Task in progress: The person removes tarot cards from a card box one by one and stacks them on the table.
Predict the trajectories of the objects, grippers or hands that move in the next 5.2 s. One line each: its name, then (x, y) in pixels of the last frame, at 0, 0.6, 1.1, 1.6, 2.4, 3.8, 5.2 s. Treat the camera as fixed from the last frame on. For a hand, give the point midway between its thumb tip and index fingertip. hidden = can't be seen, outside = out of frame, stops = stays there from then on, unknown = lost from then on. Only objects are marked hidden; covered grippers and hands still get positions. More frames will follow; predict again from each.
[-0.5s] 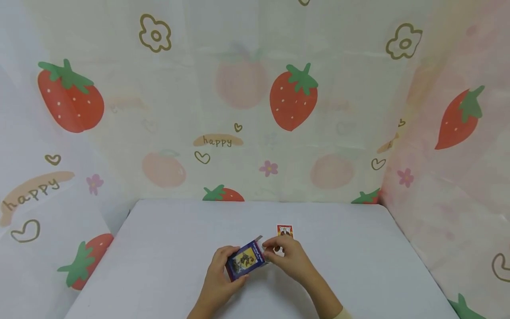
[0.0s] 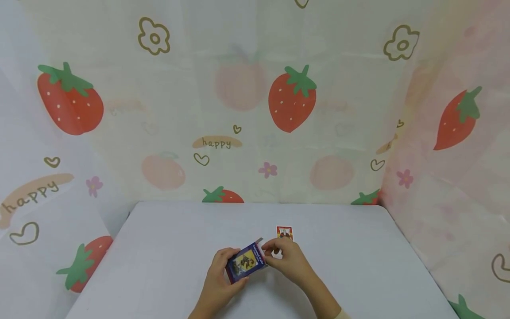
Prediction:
tarot card with yellow rainbow: hidden hidden (263, 249) (264, 250) (267, 249) (272, 244) (290, 224)
right hand: (260, 247) (260, 246) (261, 244) (263, 242) (269, 237) (281, 225) (293, 205)

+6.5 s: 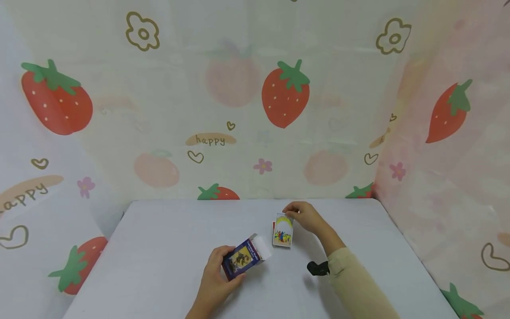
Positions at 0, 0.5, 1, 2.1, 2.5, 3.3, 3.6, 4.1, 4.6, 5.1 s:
right hand: (280, 209) (279, 212) (278, 213) (276, 216) (276, 216) (279, 211) (277, 213) (269, 221) (265, 225) (261, 233)

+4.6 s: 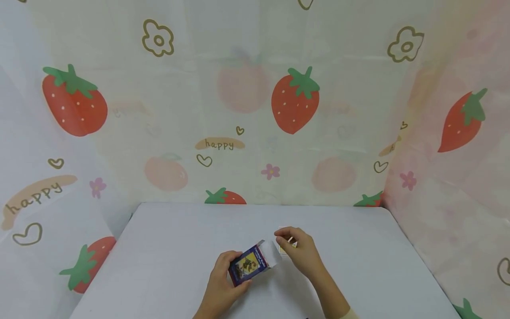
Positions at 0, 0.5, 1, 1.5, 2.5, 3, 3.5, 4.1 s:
right hand: (272, 231) (268, 238) (264, 244) (261, 247) (264, 247) (265, 244) (266, 241) (273, 236)

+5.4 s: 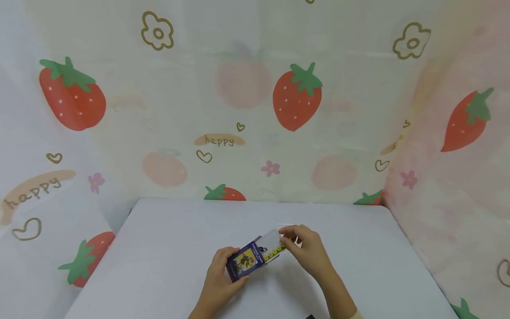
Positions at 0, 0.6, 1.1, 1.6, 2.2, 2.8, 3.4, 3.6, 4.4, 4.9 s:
tarot card with blue figure and column of coins: (270, 245) (276, 242) (278, 241) (283, 236) (288, 227) (289, 226) (288, 231) (288, 233) (288, 236) (288, 237)
right hand: (276, 231) (283, 226) (286, 223) (291, 217) (291, 207) (287, 205) (285, 210) (284, 212) (282, 217) (282, 218)

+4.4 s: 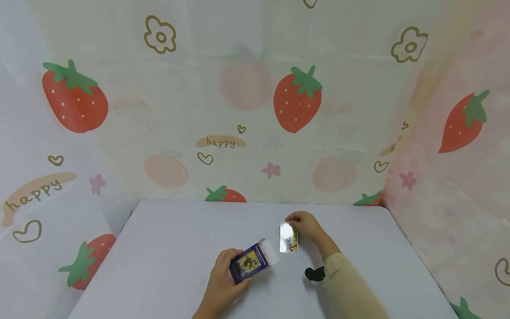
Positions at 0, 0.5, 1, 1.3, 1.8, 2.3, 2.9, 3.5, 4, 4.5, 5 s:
right hand: (283, 218) (283, 220) (282, 220) (282, 220) (285, 217) (287, 218) (284, 223) (279, 230) (270, 238) (265, 243) (263, 247)

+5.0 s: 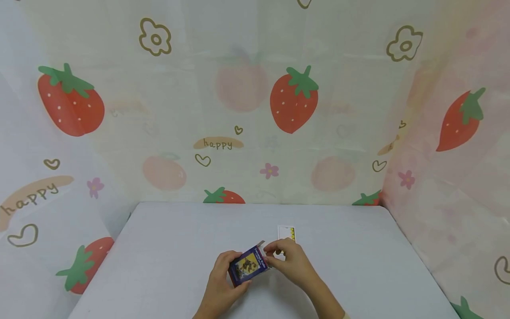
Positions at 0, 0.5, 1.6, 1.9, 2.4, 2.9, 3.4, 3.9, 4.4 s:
tarot card with red-robed figure: hidden hidden (268, 253) (269, 252) (271, 251) (273, 249) (277, 246) (280, 244) (288, 241)
right hand: (261, 248) (262, 248) (268, 242) (270, 240) (275, 237) (279, 233) (284, 228) (288, 224) (293, 219)

